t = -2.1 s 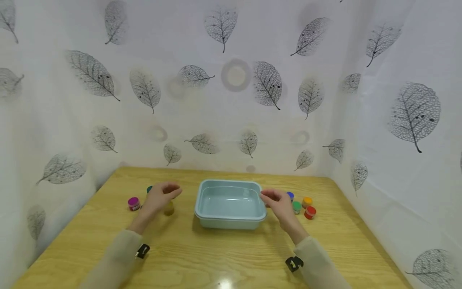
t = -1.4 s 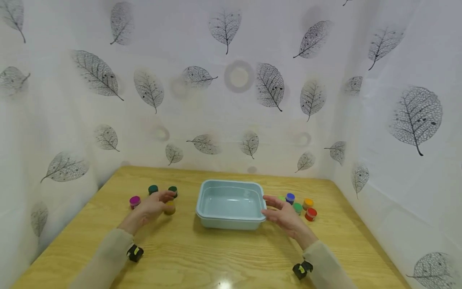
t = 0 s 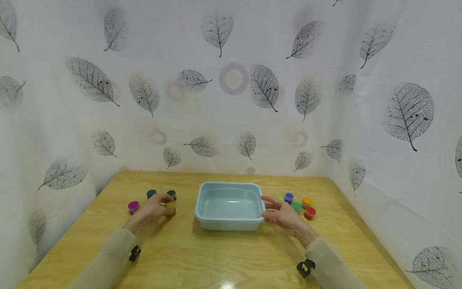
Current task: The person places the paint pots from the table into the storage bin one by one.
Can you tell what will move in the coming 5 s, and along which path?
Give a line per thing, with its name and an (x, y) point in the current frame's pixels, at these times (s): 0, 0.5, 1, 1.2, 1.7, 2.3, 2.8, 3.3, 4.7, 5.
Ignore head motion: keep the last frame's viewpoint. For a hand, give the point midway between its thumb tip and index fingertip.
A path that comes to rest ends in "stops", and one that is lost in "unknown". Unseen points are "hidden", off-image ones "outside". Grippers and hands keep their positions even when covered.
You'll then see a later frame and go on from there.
yellow paint pot: (170, 208) (170, 201) (178, 193) (181, 190) hidden hidden (218, 186) (226, 189) (246, 200) (245, 202)
left hand: (173, 207) (174, 200) (180, 191) (184, 189) (199, 184) (212, 184) (221, 187) (229, 190) (248, 200) (247, 203)

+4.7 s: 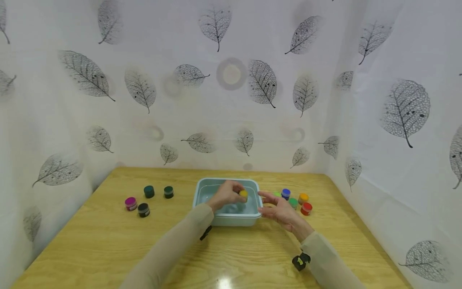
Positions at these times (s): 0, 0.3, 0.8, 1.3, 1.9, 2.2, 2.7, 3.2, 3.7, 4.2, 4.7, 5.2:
left hand: (245, 197) (244, 199) (243, 203) (243, 202) (243, 200) (243, 196) (231, 184) (214, 177) (193, 176) (182, 179) (173, 183) (169, 187)

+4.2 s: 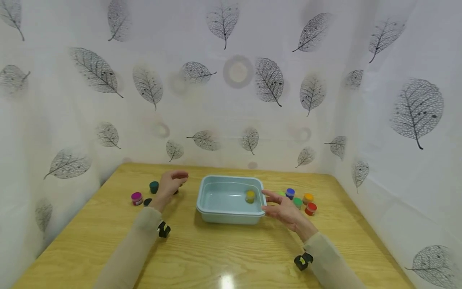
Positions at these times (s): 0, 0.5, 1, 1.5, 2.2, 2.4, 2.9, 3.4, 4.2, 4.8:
dark green paint pot: (174, 188) (174, 188) (174, 188) (174, 188) (177, 187) (179, 184) (182, 176) (194, 174) (223, 183) (234, 191)
left hand: (187, 176) (178, 179) (174, 184) (174, 186) (178, 185) (180, 183) (184, 175) (197, 173) (225, 183) (237, 192)

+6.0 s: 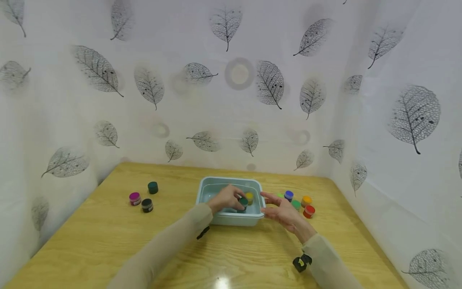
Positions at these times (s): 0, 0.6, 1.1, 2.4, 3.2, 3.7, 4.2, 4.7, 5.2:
left hand: (245, 205) (246, 207) (246, 207) (246, 203) (239, 186) (227, 180) (215, 182) (199, 184) (185, 188)

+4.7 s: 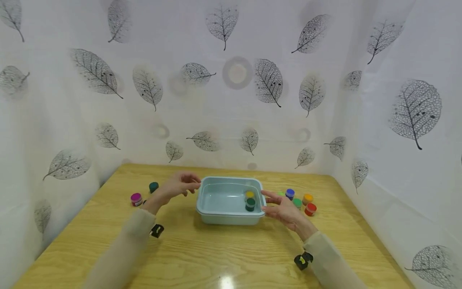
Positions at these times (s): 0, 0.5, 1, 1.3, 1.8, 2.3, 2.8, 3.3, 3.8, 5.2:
black paint pot: (149, 206) (149, 206) (149, 206) (149, 206) (149, 206) (151, 206) (152, 205) (157, 201) (169, 190) (217, 187)
left hand: (199, 184) (185, 188) (171, 193) (164, 193) (158, 199) (154, 206) (153, 206) (159, 198) (173, 186) (219, 187)

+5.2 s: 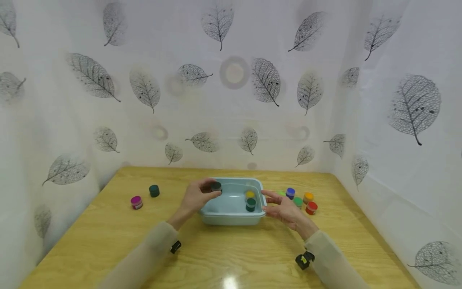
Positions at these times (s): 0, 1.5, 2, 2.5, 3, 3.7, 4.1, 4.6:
black paint pot: (216, 188) (234, 193) (239, 197) stops
left hand: (219, 188) (236, 194) (240, 197) (238, 198) (237, 196) (236, 190) (237, 178) (228, 169)

